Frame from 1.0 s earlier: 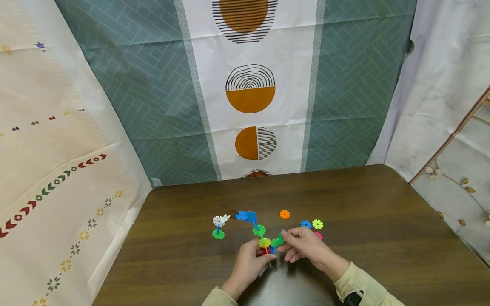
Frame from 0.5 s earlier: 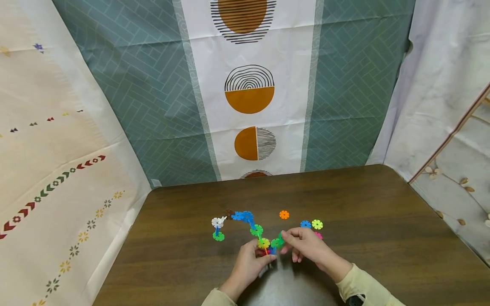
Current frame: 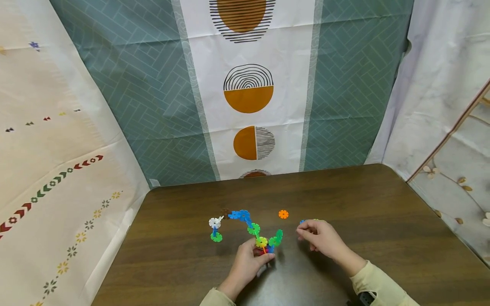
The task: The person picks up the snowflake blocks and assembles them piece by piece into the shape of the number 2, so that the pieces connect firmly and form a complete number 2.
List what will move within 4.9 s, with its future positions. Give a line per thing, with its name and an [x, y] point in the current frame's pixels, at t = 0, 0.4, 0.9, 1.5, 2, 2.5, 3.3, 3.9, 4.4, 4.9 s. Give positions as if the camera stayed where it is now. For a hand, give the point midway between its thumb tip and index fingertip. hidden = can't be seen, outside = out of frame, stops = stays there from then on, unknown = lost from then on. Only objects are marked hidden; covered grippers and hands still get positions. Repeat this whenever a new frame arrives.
pink snowflake block: [316, 236] [314, 237] [315, 237] [305, 234] [295, 231] [290, 230] [287, 232] stops
right hand: [296, 233] [309, 236] [313, 238] [304, 235] [293, 230] [287, 230] [278, 234] [278, 238] [278, 238] [289, 227]

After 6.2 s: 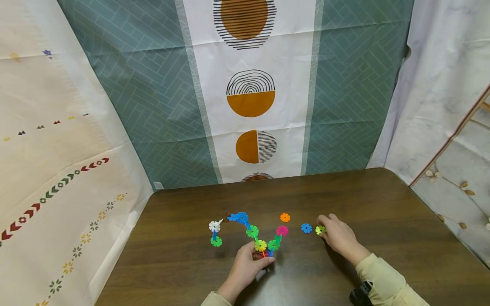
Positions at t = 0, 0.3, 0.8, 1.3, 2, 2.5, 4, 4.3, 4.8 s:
yellow snowflake block: [320, 229] [323, 231] [310, 229] [298, 228] [295, 232] stops
right hand: [317, 232] [319, 233] [307, 230] [295, 226] [292, 229] [286, 229] [288, 234] stops

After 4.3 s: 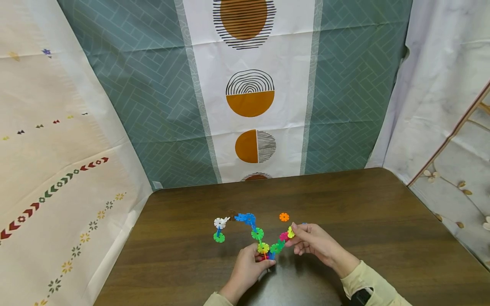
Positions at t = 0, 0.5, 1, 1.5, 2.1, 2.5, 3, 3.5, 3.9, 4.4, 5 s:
right hand: [287, 233] [288, 233] [288, 232] [289, 232] [288, 234] [293, 224] [301, 226] [303, 231] [304, 230] [298, 222] [294, 223]

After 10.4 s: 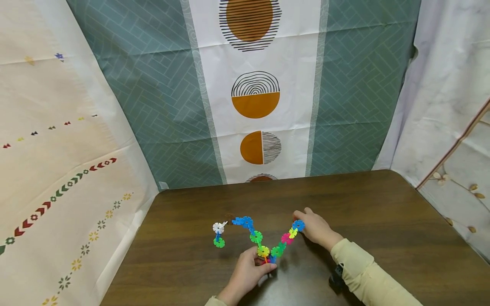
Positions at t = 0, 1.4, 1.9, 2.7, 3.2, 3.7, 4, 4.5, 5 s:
orange snowflake block: [295, 220] [311, 218] [307, 218] [305, 220] stops
right hand: [294, 226] [308, 217] [305, 216] [301, 218] [304, 216] [303, 217] [303, 221] stops

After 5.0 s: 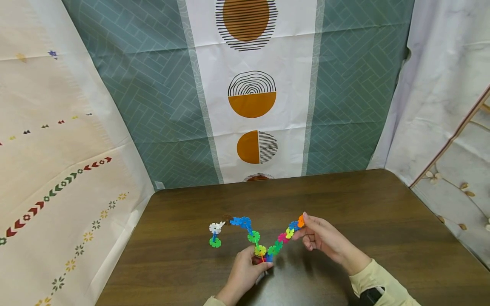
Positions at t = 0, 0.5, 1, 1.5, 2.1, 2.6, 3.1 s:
multicolored snowflake block chain: [254, 237] [254, 237] [254, 237] [254, 235] [257, 228] [267, 227] [274, 231]
pink snowflake block: [283, 239] [284, 238] [284, 238] [285, 240] [285, 243] [288, 249] [288, 254]
yellow snowflake block: [289, 233] [290, 233] [290, 233] [292, 235] [293, 239] [296, 247] [296, 254]
blue snowflake block: [294, 226] [294, 227] [295, 227] [297, 230] [300, 235] [303, 244] [305, 254]
orange snowflake block: [301, 221] [301, 222] [302, 222] [304, 226] [309, 233] [312, 243] [312, 250]
left hand: [267, 262] [268, 262] [267, 262] [265, 263] [262, 259] [264, 252] [264, 251]
right hand: [298, 222] [298, 223] [299, 224] [299, 218] [301, 236] [305, 244] [306, 256]

